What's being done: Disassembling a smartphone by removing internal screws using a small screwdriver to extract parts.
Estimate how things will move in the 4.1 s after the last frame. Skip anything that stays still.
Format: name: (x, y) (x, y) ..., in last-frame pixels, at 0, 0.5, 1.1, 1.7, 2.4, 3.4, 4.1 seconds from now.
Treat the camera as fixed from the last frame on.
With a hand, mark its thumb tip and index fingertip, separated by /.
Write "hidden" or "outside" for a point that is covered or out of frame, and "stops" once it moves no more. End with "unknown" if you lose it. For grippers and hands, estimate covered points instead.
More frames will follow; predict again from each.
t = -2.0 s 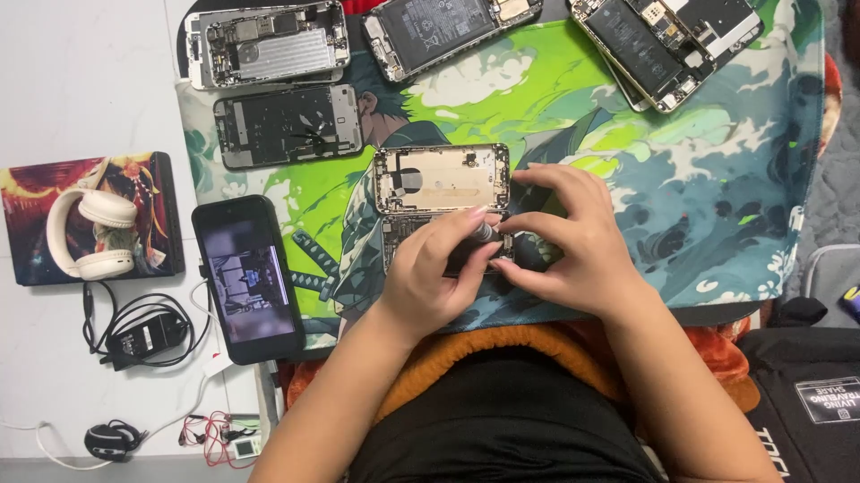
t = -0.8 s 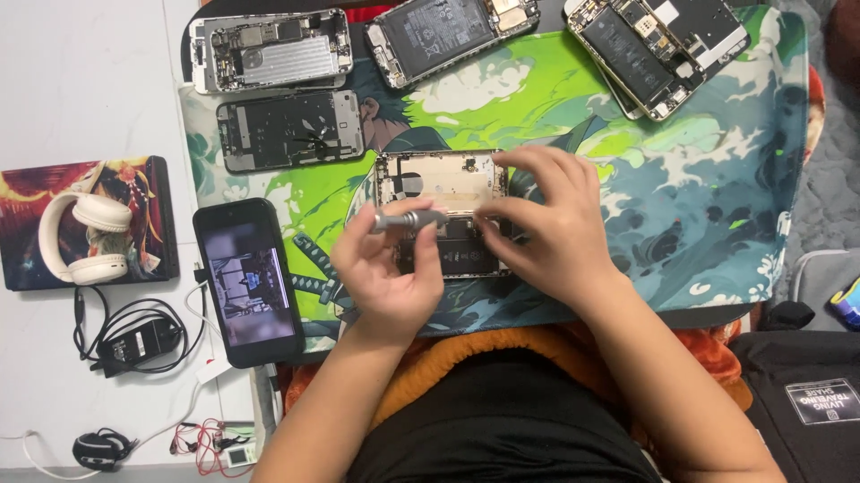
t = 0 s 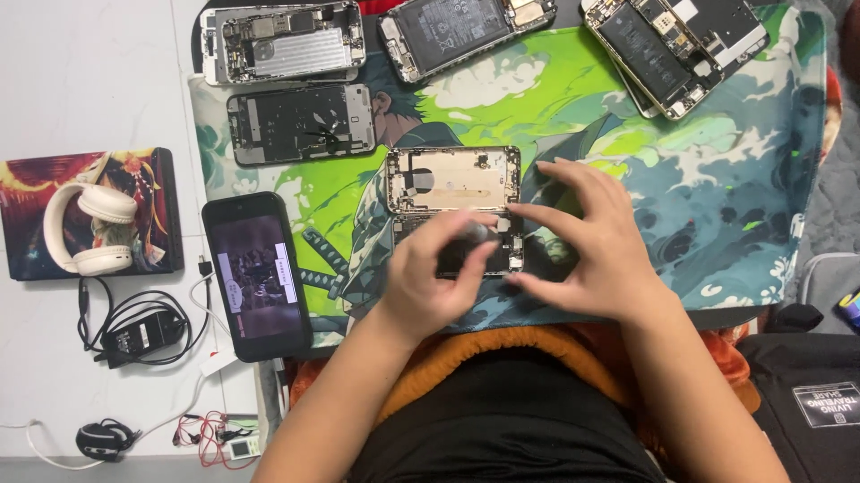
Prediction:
small silver screwdriver: (476, 237) (501, 239) (508, 245) (518, 255) (514, 252) (483, 234) (414, 220)
left hand: (491, 242)/(469, 207) (503, 247)/(496, 219) (512, 247)/(512, 230) (506, 276)/(537, 256) (504, 274)/(533, 260) (489, 243)/(462, 221) (427, 225)/(371, 211)
right hand: (508, 273)/(511, 208) (511, 271)/(509, 204) (508, 273)/(504, 207) (518, 274)/(509, 213) (521, 273)/(505, 209) (505, 246)/(506, 231) (466, 206)/(472, 191)

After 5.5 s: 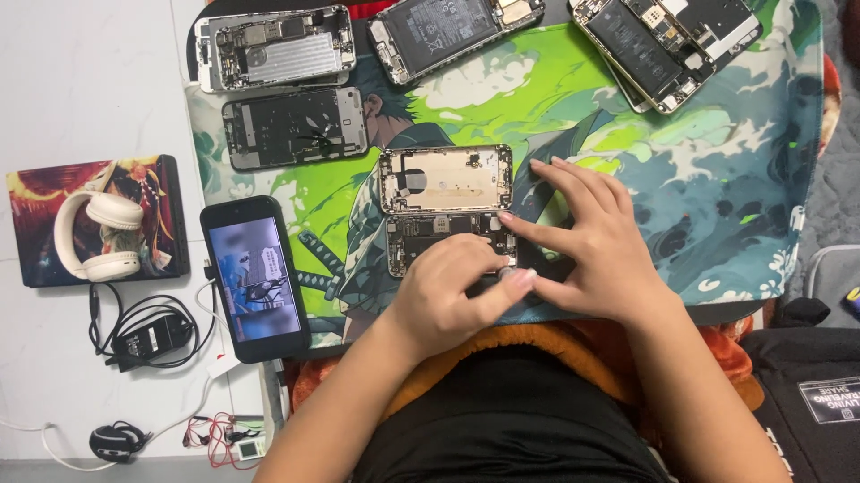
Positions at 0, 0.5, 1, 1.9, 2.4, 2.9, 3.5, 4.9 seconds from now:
small silver screwdriver: (507, 272) (507, 284) (506, 283) (472, 254) (405, 243) (405, 240) (424, 233) (497, 246)
left hand: (520, 278)/(525, 278) (520, 302)/(532, 296) (520, 304)/(536, 296) (480, 265)/(451, 241) (427, 249)/(368, 235) (427, 247)/(364, 232) (443, 242)/(391, 220) (507, 243)/(503, 224)
right hand: (524, 275)/(503, 219) (522, 271)/(504, 216) (524, 272)/(502, 218) (498, 269)/(496, 254) (478, 203)/(471, 191) (463, 197)/(463, 188) (524, 245)/(521, 211) (506, 273)/(506, 206)

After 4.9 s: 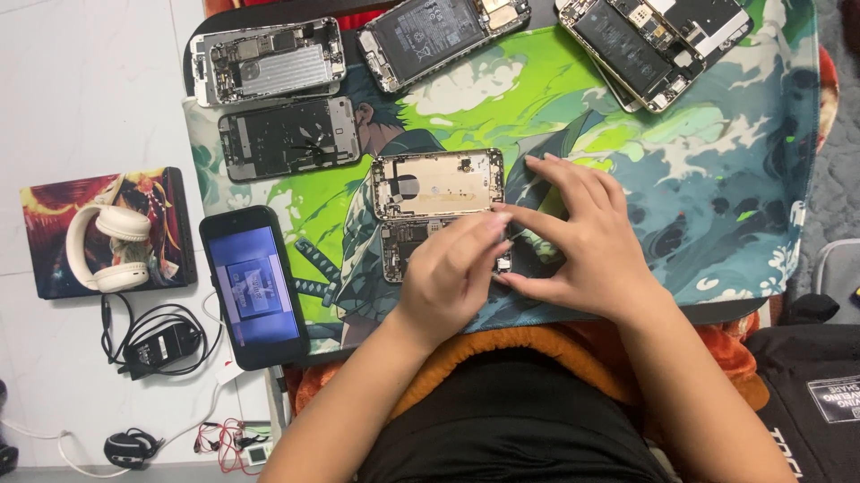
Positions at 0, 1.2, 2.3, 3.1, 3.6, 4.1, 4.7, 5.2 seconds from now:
small silver screwdriver: (492, 246) (461, 235) (399, 222) (486, 245) (503, 263) (494, 253) (451, 235) (395, 228)
left hand: (503, 242)/(495, 223) (468, 246)/(427, 222) (413, 226)/(357, 199) (495, 250)/(493, 222) (493, 284)/(535, 277) (493, 273)/(509, 253) (464, 248)/(420, 216) (413, 237)/(349, 219)
right hand: (505, 273)/(502, 206) (505, 260)/(505, 219) (507, 208)/(500, 210) (494, 276)/(493, 208) (501, 272)/(495, 210) (503, 272)/(489, 208) (490, 256)/(493, 238) (455, 202)/(463, 198)

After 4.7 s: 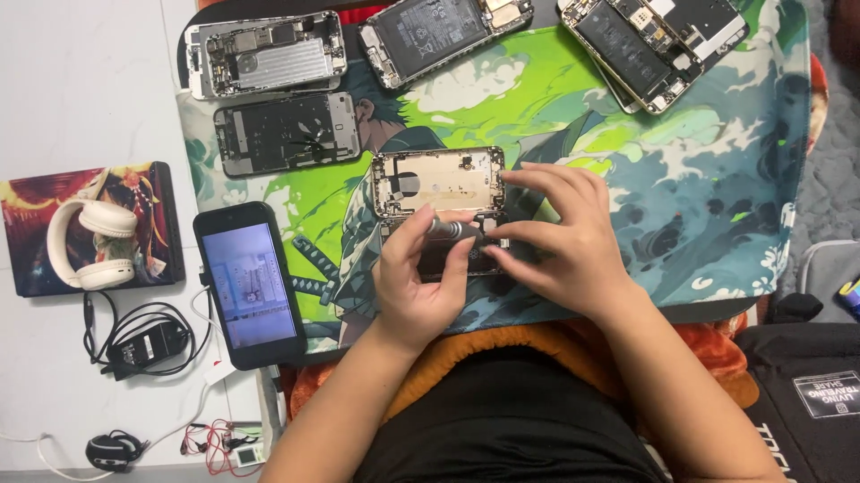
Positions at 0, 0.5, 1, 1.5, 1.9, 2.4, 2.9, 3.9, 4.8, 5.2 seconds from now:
small silver screwdriver: (457, 231) (400, 223) (446, 220) (491, 229) (494, 229) (504, 237) (501, 242) (420, 233) (490, 237) (496, 246)
left hand: (468, 244)/(427, 211) (417, 233)/(355, 213) (469, 231)/(428, 197) (499, 240)/(487, 210) (500, 239)/(491, 208) (508, 247)/(527, 225) (497, 262)/(523, 233) (432, 240)/(374, 229) (501, 251)/(489, 226) (502, 250)/(500, 230)
right hand: (494, 252)/(497, 234) (459, 198)/(467, 193) (508, 264)/(501, 207) (500, 268)/(500, 205) (501, 269)/(500, 206) (503, 262)/(497, 203) (501, 267)/(493, 202) (479, 215)/(478, 203) (504, 270)/(496, 200) (505, 269)/(495, 203)

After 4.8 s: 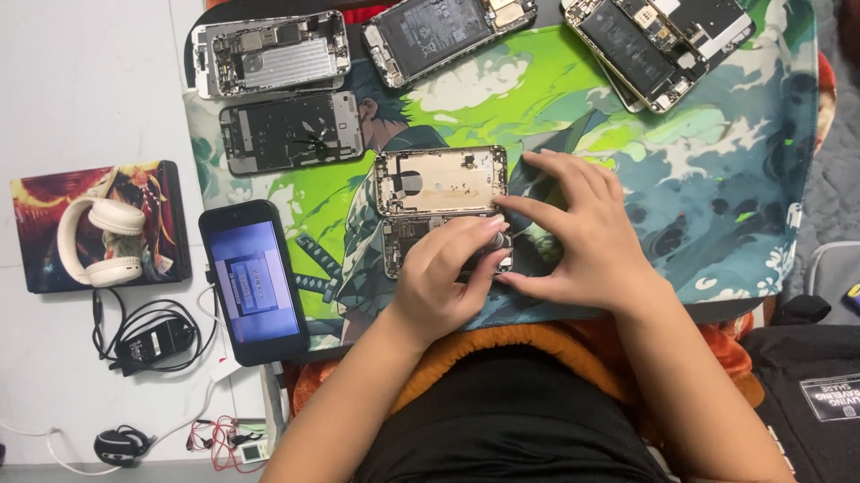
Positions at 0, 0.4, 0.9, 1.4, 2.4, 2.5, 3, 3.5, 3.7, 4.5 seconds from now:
small silver screwdriver: (493, 236) (499, 246) (510, 253) (515, 262) (468, 242) (471, 243) (399, 235) (363, 216) (369, 231) (485, 245)
left hand: (504, 250)/(492, 225) (505, 249)/(503, 230) (497, 283)/(529, 255) (511, 287)/(543, 267) (478, 249)/(441, 226) (477, 251)/(444, 229) (413, 241)/(355, 232) (373, 222)/(316, 197) (383, 239)/(327, 207) (495, 259)/(474, 225)
right hand: (508, 270)/(500, 199) (509, 269)/(499, 201) (516, 269)/(498, 202) (516, 269)/(500, 201) (508, 261)/(508, 227) (506, 253)/(505, 240) (473, 206)/(472, 194) (512, 248)/(514, 213) (502, 283)/(496, 204) (508, 273)/(497, 203)

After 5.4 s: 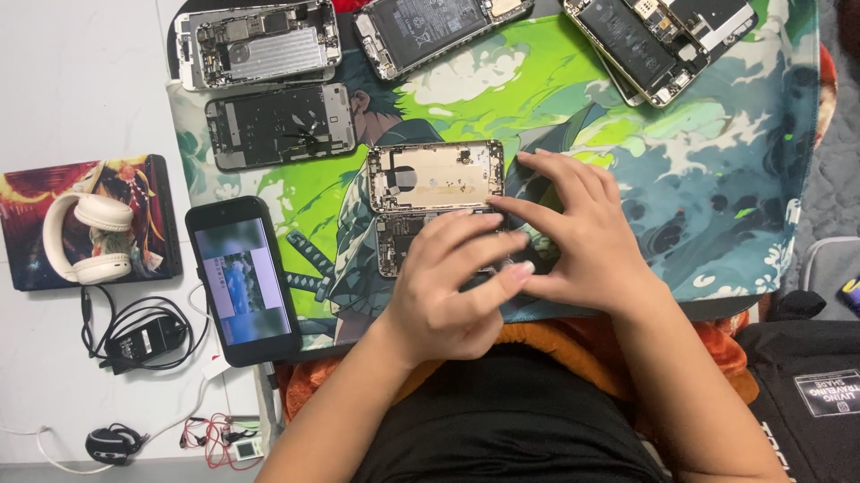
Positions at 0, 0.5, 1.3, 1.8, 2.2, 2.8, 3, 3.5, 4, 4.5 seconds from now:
small silver screwdriver: (505, 267) (494, 268) (435, 246) (327, 240) (327, 214) (426, 165) (424, 166) (420, 170) (410, 176) (410, 177)
left hand: (503, 288)/(523, 272) (476, 297)/(504, 281) (447, 253)/(397, 233) (343, 248)/(263, 235) (348, 220)/(265, 207) (435, 176)/(401, 135) (434, 174)/(401, 132) (431, 178)/(391, 138) (423, 185)/(372, 148) (423, 185)/(372, 148)
right hand: (510, 273)/(495, 200) (508, 272)/(491, 199) (485, 250)/(485, 237) (448, 192)/(456, 177) (522, 184)/(524, 183) (508, 185)/(510, 194) (507, 184)/(510, 193) (503, 189)/(506, 193) (458, 187)/(458, 184) (456, 190)/(459, 185)

